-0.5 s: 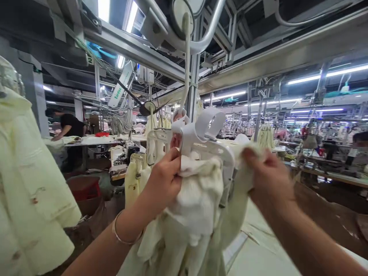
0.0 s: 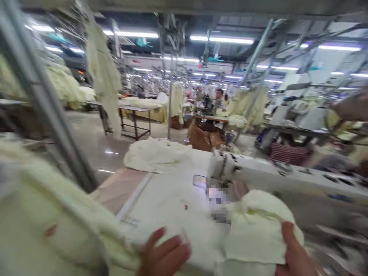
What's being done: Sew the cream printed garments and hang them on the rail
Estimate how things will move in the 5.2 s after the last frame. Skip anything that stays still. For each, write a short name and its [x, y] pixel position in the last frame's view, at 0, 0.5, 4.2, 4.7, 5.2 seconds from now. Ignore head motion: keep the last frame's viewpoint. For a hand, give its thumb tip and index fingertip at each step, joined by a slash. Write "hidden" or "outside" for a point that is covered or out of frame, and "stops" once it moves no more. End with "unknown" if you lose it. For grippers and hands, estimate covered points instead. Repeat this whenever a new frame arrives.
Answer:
cream printed garment: [221, 234] [242, 233] [192, 228] [178, 221] [183, 215]
right hand: [279, 214]/[265, 210] outside/[340, 273] unknown

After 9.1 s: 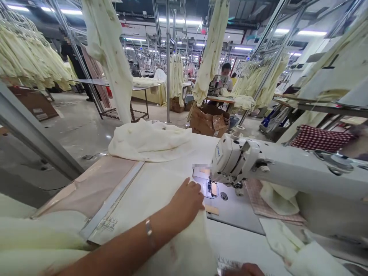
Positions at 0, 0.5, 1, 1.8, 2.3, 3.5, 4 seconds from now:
cream printed garment: [170, 230] [175, 224] [182, 229] [173, 215] [175, 195] [172, 243] hidden
left hand: [205, 209]/[203, 200] [217, 223]/[213, 195] [214, 207]/[207, 204] [216, 255]/[220, 253] [211, 237]/[210, 223] [212, 205]/[206, 206] unknown

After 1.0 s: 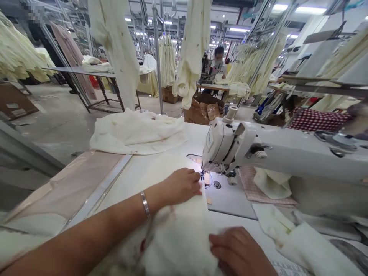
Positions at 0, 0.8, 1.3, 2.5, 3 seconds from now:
cream printed garment: [173, 222] [161, 210] [165, 188] [161, 238] hidden
left hand: [206, 198]/[199, 194] [207, 247]/[211, 244] [202, 227]/[202, 214] [204, 196]/[198, 197] unknown

